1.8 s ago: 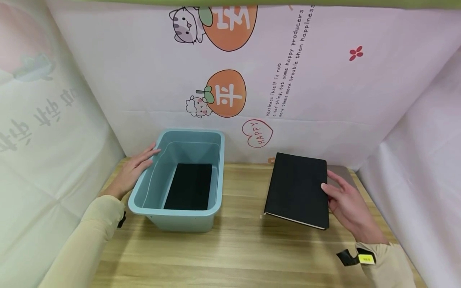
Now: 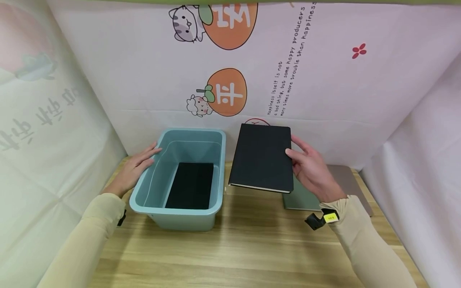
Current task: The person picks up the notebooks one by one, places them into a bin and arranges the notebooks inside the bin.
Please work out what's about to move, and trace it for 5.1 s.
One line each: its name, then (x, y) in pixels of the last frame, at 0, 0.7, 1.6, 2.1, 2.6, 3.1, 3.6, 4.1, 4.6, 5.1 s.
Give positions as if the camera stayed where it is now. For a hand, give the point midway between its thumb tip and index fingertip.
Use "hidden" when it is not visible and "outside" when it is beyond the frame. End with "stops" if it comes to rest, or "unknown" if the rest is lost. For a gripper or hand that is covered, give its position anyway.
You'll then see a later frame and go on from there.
black hardcover notebook: (262, 157) (244, 153) (222, 151) (207, 152) (196, 152) (190, 159) (191, 162) (190, 165) (185, 167) (177, 171)
right hand: (292, 141) (274, 138) (252, 136) (238, 136) (228, 138) (221, 142) (220, 143) (217, 144) (211, 148) (207, 152)

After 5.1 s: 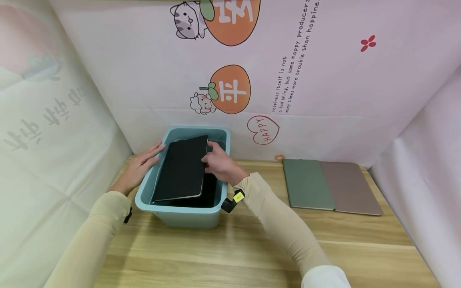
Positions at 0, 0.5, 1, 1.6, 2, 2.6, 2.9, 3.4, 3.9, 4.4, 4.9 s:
black hardcover notebook: (181, 169) (180, 171) (195, 185) stops
right hand: (211, 150) (209, 152) (205, 157) (202, 152) (202, 146) (215, 144) (225, 141) (243, 143) (260, 145) (271, 149) (291, 155)

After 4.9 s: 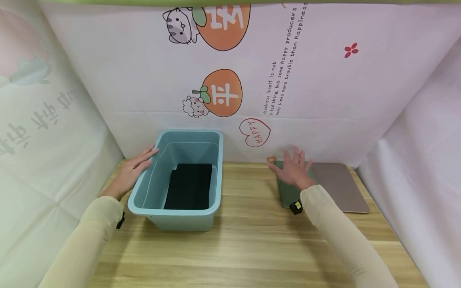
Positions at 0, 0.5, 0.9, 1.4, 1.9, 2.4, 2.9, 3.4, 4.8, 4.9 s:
green notebook: (290, 192) (290, 192) (290, 192) (290, 192) (295, 184) stops
right hand: (282, 157) (293, 165) (300, 171) (304, 178) (302, 179) (299, 180) (301, 180) (303, 178) (307, 175) (307, 175)

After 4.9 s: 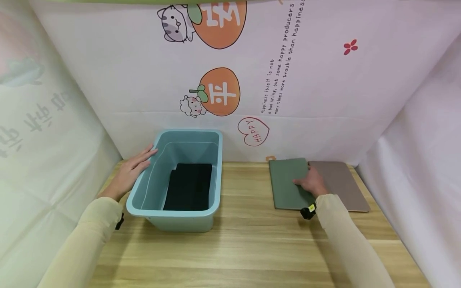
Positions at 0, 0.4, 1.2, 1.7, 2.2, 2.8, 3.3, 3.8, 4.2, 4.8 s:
green notebook: (291, 184) (292, 184) (291, 183) (290, 182) (290, 177) (289, 172) (287, 167) (281, 163) (275, 160) (263, 158)
right hand: (307, 173) (309, 172) (313, 170) (312, 169) (315, 166) (315, 161) (313, 157) (309, 153) (304, 150) (291, 147)

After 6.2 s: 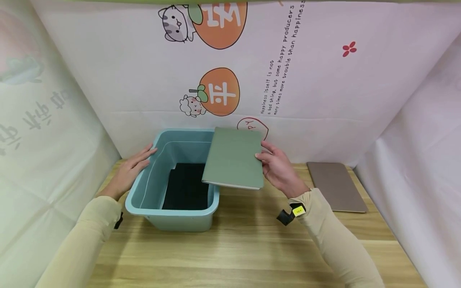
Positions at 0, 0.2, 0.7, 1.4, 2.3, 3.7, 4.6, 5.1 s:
green notebook: (234, 158) (231, 157) (221, 156) (211, 155) (193, 154) (183, 157) (180, 160) (180, 163)
right hand: (264, 147) (261, 146) (251, 146) (240, 144) (224, 142) (212, 143) (209, 146) (208, 147)

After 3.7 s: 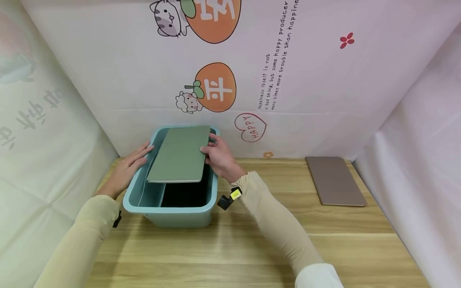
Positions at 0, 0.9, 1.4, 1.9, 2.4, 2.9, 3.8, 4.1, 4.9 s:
green notebook: (180, 154) (177, 157) (177, 160) (177, 163) (184, 173) (190, 182) stops
right hand: (210, 140) (206, 143) (205, 143) (201, 145) (201, 149) (199, 148) (189, 143) (194, 140) (204, 142)

